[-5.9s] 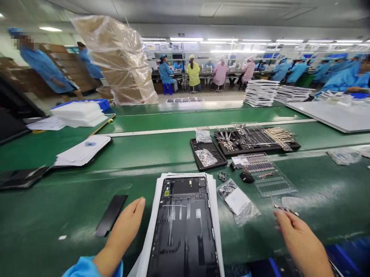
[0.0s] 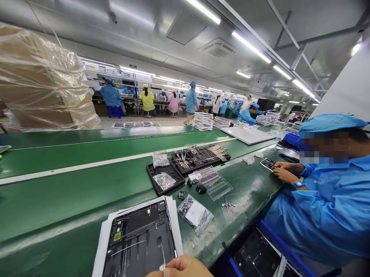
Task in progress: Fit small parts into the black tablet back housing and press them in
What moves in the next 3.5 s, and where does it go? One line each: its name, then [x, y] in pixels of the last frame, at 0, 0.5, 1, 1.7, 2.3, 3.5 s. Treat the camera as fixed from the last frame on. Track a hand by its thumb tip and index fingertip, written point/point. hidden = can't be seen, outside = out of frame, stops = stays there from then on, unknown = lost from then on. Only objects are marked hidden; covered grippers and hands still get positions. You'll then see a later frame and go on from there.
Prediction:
small silver-tipped flex cable: hidden hidden [164, 260] [164, 235] [164, 220] [164, 224]

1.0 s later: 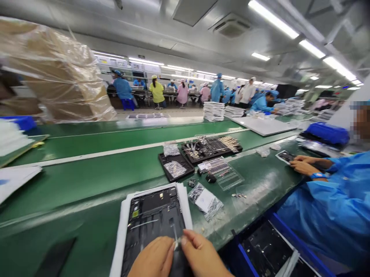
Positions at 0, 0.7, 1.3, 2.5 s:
small silver-tipped flex cable: [176, 239] [175, 217] [175, 204] [175, 207]
right hand: [181, 239]/[180, 232] [183, 202]/[181, 202] [176, 200]/[175, 206] [176, 202]/[176, 203]

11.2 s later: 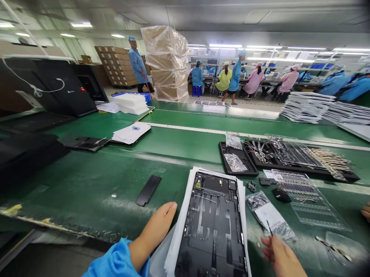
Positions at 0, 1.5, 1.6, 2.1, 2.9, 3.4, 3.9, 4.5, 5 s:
thin black strip: [269, 229] [215, 212] [216, 213] [215, 216] [215, 214] [200, 196] [164, 204] hidden hidden
left hand: [177, 203]/[180, 203] [209, 211]/[212, 210] [208, 213]/[212, 212] [208, 215]/[211, 216] [209, 214]/[212, 216] [199, 201]/[202, 194] [168, 201]/[171, 198] [174, 197]/[177, 195] [175, 197]/[178, 195]
right hand: [264, 227]/[259, 233] [219, 215]/[215, 213] [219, 216]/[215, 213] [219, 219]/[214, 218] [221, 219]/[215, 217] [220, 198]/[216, 197] [212, 177]/[212, 180] [211, 177]/[211, 180] [214, 181]/[213, 185]

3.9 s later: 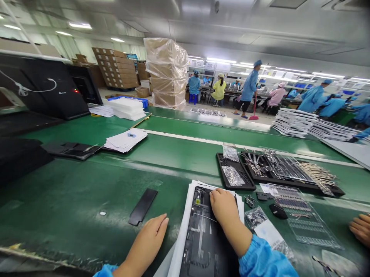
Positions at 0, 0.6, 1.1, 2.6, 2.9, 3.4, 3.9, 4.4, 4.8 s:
thin black strip: [161, 224] hidden hidden [183, 222] [196, 208] [212, 190] stops
left hand: [166, 220]/[168, 216] [173, 215]/[176, 212] [175, 216]/[177, 212] [180, 225]/[184, 229] [195, 205]/[197, 209] [206, 190]/[205, 193] stops
right hand: [212, 193]/[211, 195] [212, 193]/[210, 196] [215, 197]/[213, 201] [252, 205]/[238, 206] [266, 219]/[254, 222] [258, 221]/[246, 215] [211, 198]/[210, 193] stops

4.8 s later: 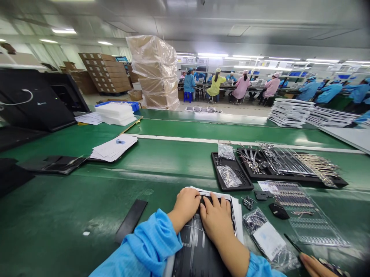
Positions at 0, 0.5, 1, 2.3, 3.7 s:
left hand: [198, 196]/[200, 199] [198, 196]/[200, 199] [198, 195]/[200, 199] [197, 195]/[199, 196] [194, 195]/[196, 189]

